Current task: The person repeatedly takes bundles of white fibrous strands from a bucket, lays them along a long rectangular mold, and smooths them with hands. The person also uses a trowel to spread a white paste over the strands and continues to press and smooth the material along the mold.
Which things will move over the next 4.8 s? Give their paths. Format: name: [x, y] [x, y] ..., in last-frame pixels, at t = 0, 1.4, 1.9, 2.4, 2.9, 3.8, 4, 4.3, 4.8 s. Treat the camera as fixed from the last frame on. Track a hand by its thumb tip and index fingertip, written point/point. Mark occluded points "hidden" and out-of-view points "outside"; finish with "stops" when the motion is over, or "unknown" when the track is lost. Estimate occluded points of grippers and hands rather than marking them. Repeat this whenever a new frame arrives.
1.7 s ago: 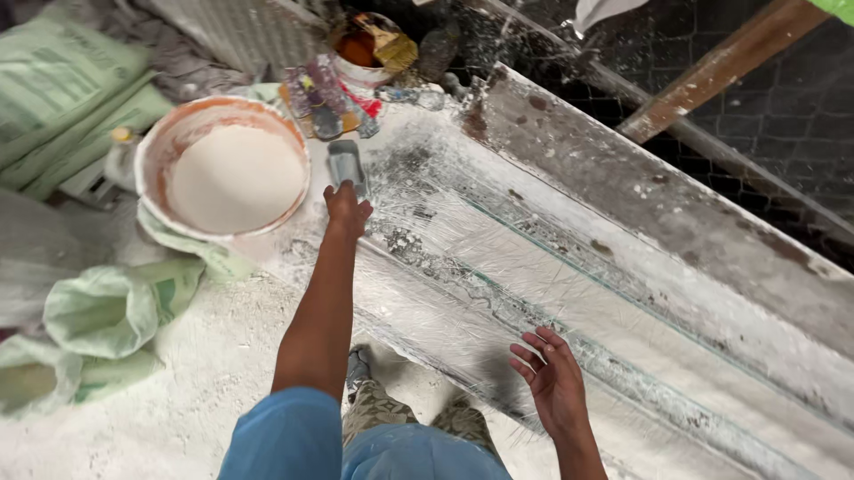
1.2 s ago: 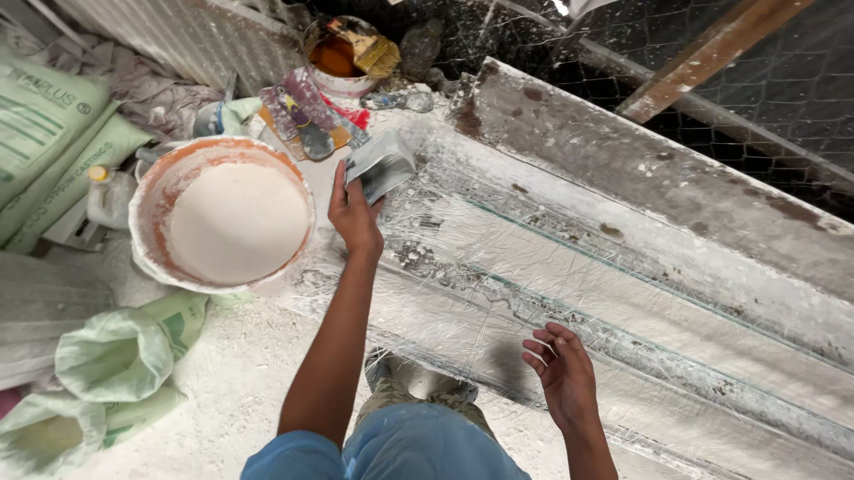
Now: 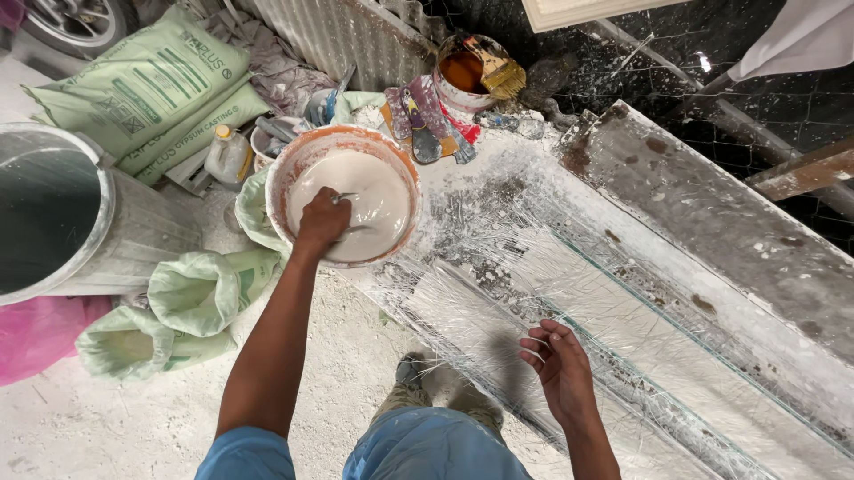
small grey scoop: [355, 212] [550, 257] [556, 261] [666, 341] outside outside outside outside outside
left hand: [345, 201]/[337, 193] [535, 249]/[537, 237] [544, 257]/[549, 240] [663, 331]/[667, 313] outside outside outside outside outside
right hand: [557, 335]/[543, 324] outside/[668, 472] outside outside outside outside outside outside outside

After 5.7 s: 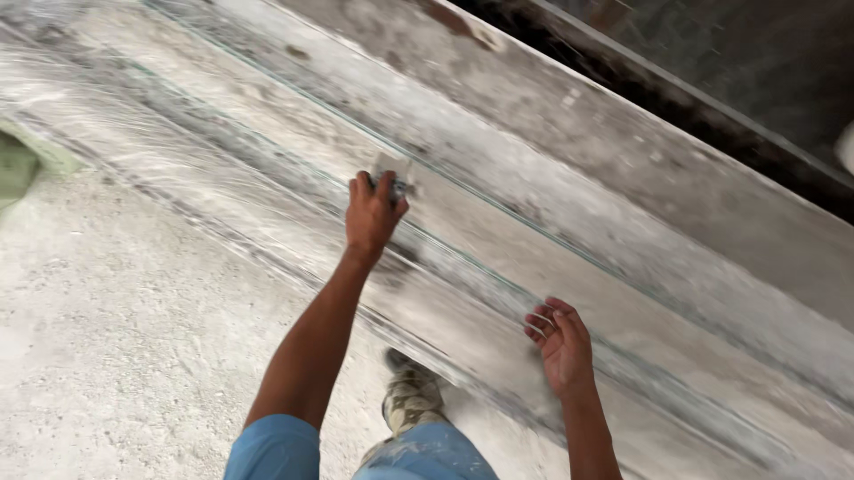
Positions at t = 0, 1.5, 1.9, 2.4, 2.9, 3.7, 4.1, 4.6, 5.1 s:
small grey scoop: [392, 180] outside outside outside outside [18, 59] [24, 60] [137, 117] [312, 213]
left hand: [404, 202]/[392, 172] outside outside outside outside outside outside/[10, 39] [118, 105]/[131, 91] [296, 199]/[306, 184]
right hand: [559, 314]/[550, 303] [134, 77]/[139, 71] [91, 67]/[94, 63] [94, 77]/[98, 72] [118, 109]/[121, 103] [126, 202]/[136, 194] [102, 218]/[116, 210] [160, 317]/[176, 305] outside

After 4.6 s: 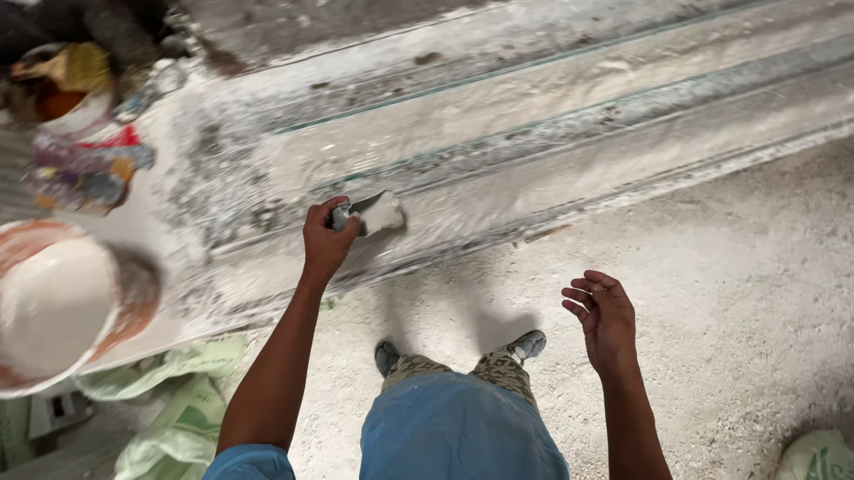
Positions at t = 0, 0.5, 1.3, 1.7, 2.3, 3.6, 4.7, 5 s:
small grey scoop: [374, 213] [571, 149] outside outside outside [743, 129] [315, 242] [266, 259]
left hand: [355, 217]/[347, 200] [551, 149]/[543, 134] [844, 69]/[844, 45] outside outside [744, 142]/[733, 124] [332, 248]/[290, 239] [282, 269]/[244, 257]
right hand: [598, 287]/[589, 275] [800, 271]/[786, 260] outside outside outside [816, 121]/[798, 123] [482, 138]/[470, 141] [431, 149]/[419, 152]

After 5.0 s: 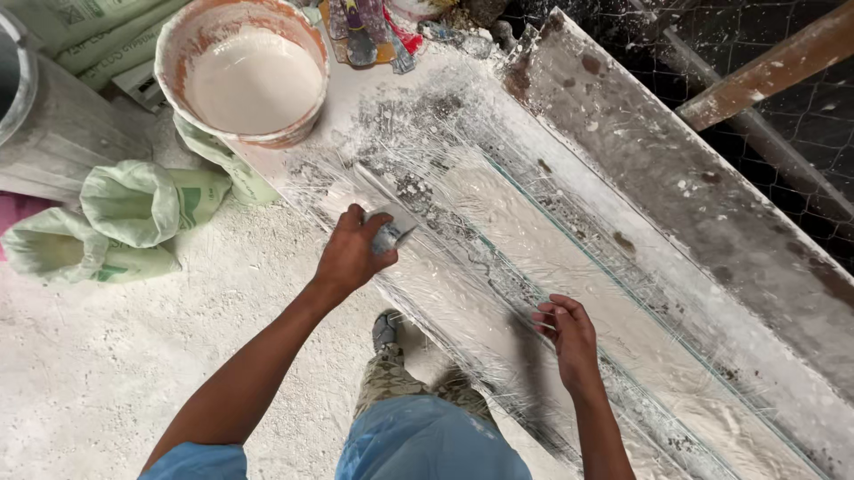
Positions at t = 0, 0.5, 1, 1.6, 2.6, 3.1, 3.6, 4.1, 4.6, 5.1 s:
small grey scoop: [384, 231] [396, 189] [427, 120] [369, 116] [370, 105] [370, 105] [370, 105] hidden hidden hidden
left hand: [382, 245]/[375, 209] [404, 214]/[396, 176] [424, 143]/[411, 118] [362, 134]/[344, 132] [416, 187]/[391, 158] [433, 207]/[408, 177] [451, 247]/[428, 214] [594, 422]/[574, 396] outside outside
right hand: [563, 310]/[552, 299] [551, 289]/[543, 281] [499, 237]/[506, 205] [479, 206]/[479, 181] [496, 160]/[497, 146] [470, 206]/[464, 175] [521, 252]/[512, 219] [642, 370]/[633, 335] [763, 467]/[750, 439] outside

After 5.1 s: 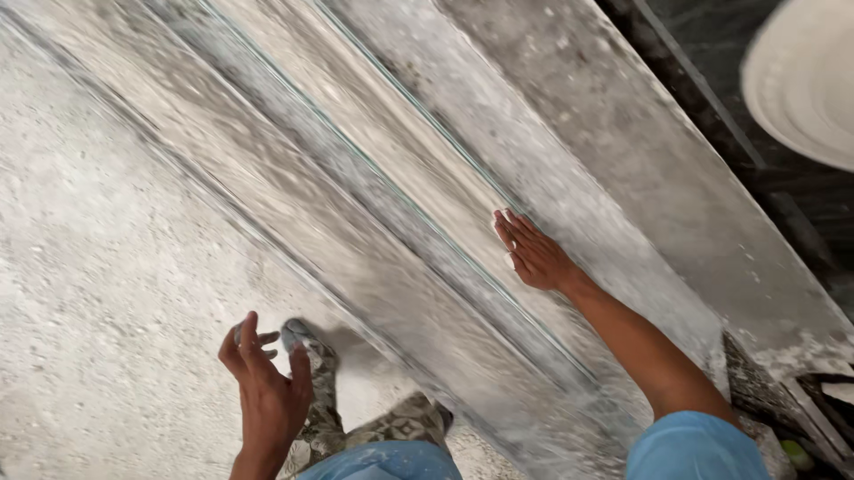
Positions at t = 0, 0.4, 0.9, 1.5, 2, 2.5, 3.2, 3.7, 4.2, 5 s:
left hand: [299, 347]/[250, 312] [493, 460]/[465, 433] outside/[541, 474] outside outside outside/[513, 465] [280, 319]/[233, 283] [99, 187]/[25, 142] outside outside
right hand: [511, 250]/[496, 220] [604, 346]/[590, 318] [656, 412]/[655, 387] [624, 396]/[630, 365] [565, 350]/[573, 316] [576, 356]/[584, 324] [406, 190]/[411, 144] [282, 64]/[278, 6] outside outside

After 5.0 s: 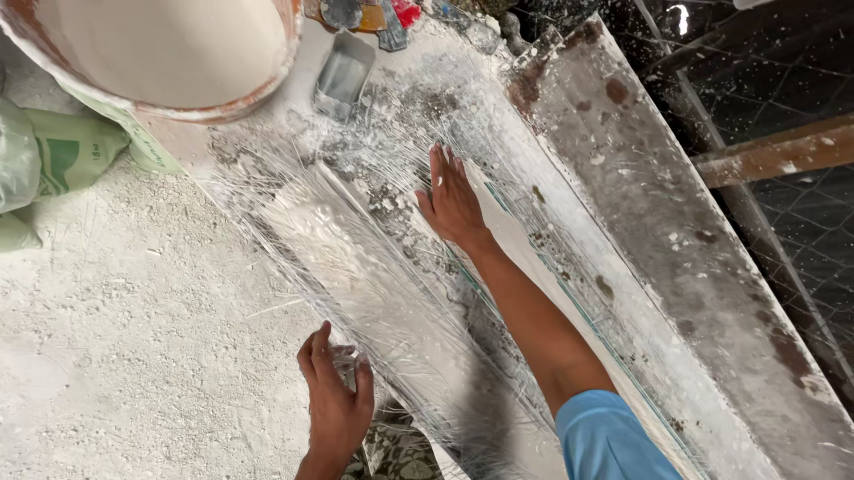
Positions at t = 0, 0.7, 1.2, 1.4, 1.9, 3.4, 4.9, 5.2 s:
left hand: [361, 363]/[323, 324] [358, 333]/[320, 291] [326, 320]/[282, 280] [310, 323]/[261, 286] [318, 348]/[267, 313] outside outside outside
right hand: [418, 191]/[436, 148] [452, 209]/[457, 174] [343, 274]/[340, 225] [317, 228]/[315, 184] [349, 247]/[341, 203] outside outside outside

